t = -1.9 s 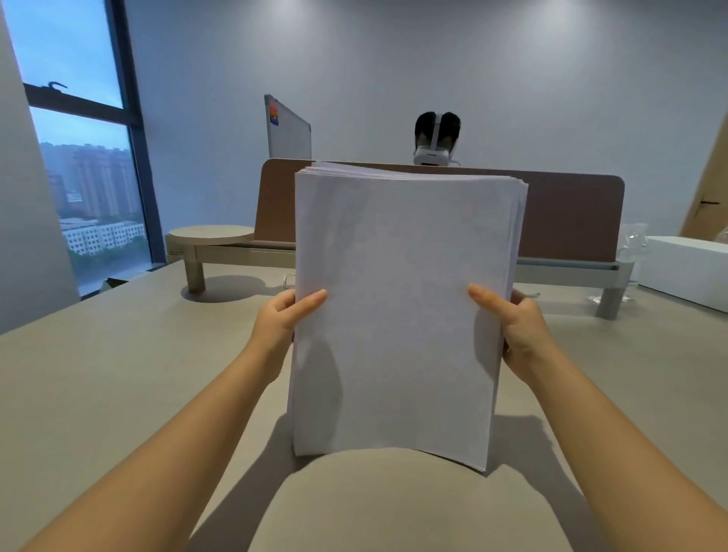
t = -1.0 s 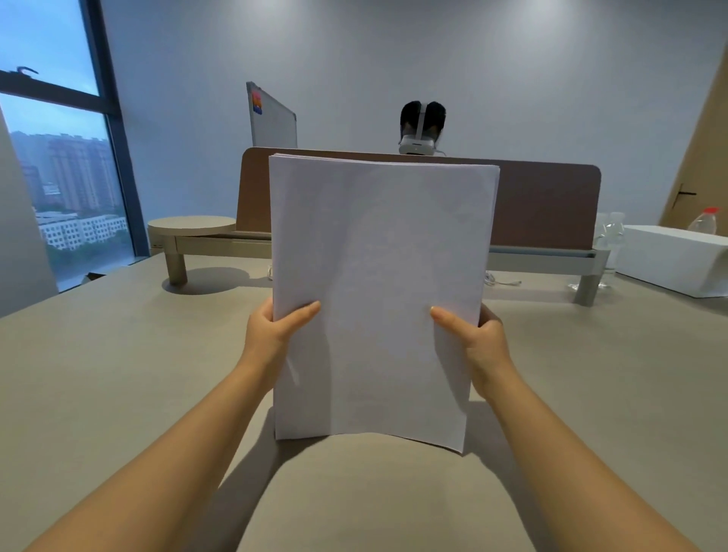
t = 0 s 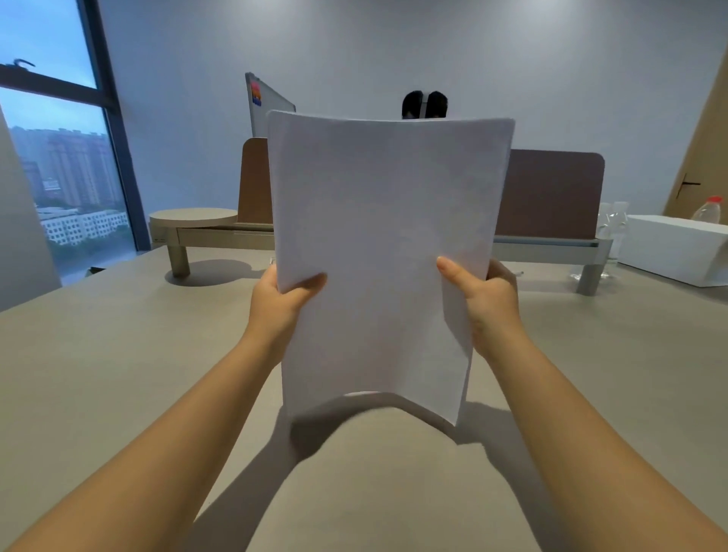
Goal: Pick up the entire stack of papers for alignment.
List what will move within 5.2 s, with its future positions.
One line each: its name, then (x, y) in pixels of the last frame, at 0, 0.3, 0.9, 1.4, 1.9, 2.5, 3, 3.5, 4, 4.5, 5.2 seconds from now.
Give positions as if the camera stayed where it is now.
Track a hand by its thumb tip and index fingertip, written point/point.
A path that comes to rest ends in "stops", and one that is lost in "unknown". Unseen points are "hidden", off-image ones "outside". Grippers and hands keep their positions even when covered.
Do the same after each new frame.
stack of white paper: (383, 262) (384, 283) (351, 302) (381, 318) (376, 278) (367, 315) (383, 314) (382, 314) (374, 319) (373, 310) (337, 305)
left hand: (323, 271)/(308, 252) (336, 314)/(322, 290) (318, 267)/(319, 251) (301, 259)/(258, 200) (282, 263)/(272, 247) (285, 286)/(271, 269) (299, 286)/(288, 272) (290, 278)/(283, 270) (282, 290)/(275, 275) (282, 289)/(270, 274) (275, 275)/(269, 257)
right hand: (438, 254)/(446, 256) (437, 268)/(448, 263) (456, 219)/(477, 217) (454, 301)/(462, 281) (454, 282)/(470, 271) (443, 296)/(458, 291) (460, 294)/(470, 288) (460, 308)/(470, 296) (455, 297)/(468, 289) (458, 288)/(474, 278) (430, 296)/(485, 258)

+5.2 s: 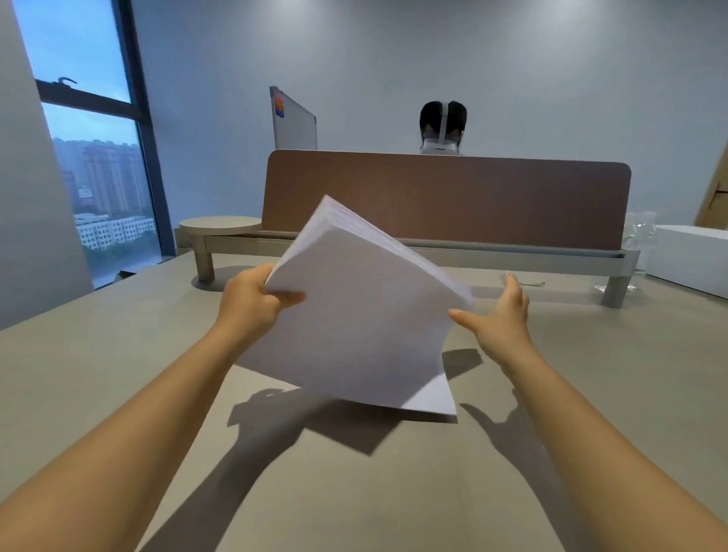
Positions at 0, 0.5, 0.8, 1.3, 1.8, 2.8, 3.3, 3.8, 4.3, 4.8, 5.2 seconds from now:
stack of white paper: (358, 313) (362, 312) (409, 277) (423, 295) (425, 294) (417, 296) (412, 289) (395, 293) (378, 326) (416, 295) (411, 292)
left hand: (299, 283)/(294, 265) (319, 254)/(310, 234) (338, 262)/(274, 237) (370, 274)/(356, 256) (371, 276)/(361, 258) (362, 287)/(349, 269) (353, 282)/(344, 264) (353, 279)/(342, 259) (371, 280)/(367, 255) (328, 252)/(312, 243) (314, 250)/(310, 247)
right hand: (450, 306)/(506, 268) (405, 283)/(408, 278) (452, 270)/(461, 269) (485, 263)/(486, 268) (477, 281)/(484, 270) (462, 290)/(475, 278) (466, 280)/(478, 271) (466, 280)/(515, 257) (466, 284)/(470, 267) (506, 289)/(524, 277) (498, 288)/(512, 280)

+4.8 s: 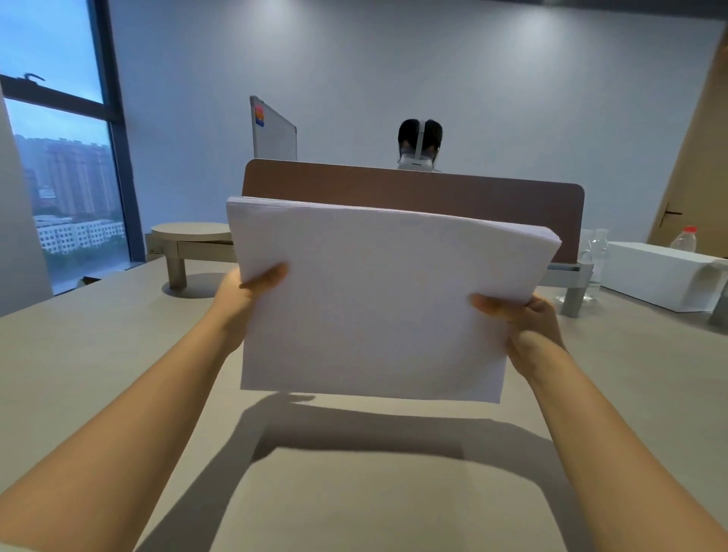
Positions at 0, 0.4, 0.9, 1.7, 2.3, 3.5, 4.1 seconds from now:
stack of white paper: (383, 302) (379, 300) (371, 334) (377, 339) (373, 335) (385, 282) (391, 301)
left hand: (300, 259)/(285, 251) (287, 258)/(283, 254) (283, 299)/(280, 286) (294, 312)/(287, 295) (293, 331)/(287, 310) (316, 254)/(240, 221) (341, 286)/(333, 271)
right hand: (467, 298)/(482, 286) (459, 296)/(471, 289) (443, 328)/(453, 320) (451, 328)/(462, 320) (445, 336)/(457, 329) (425, 282)/(437, 277) (445, 290)/(447, 292)

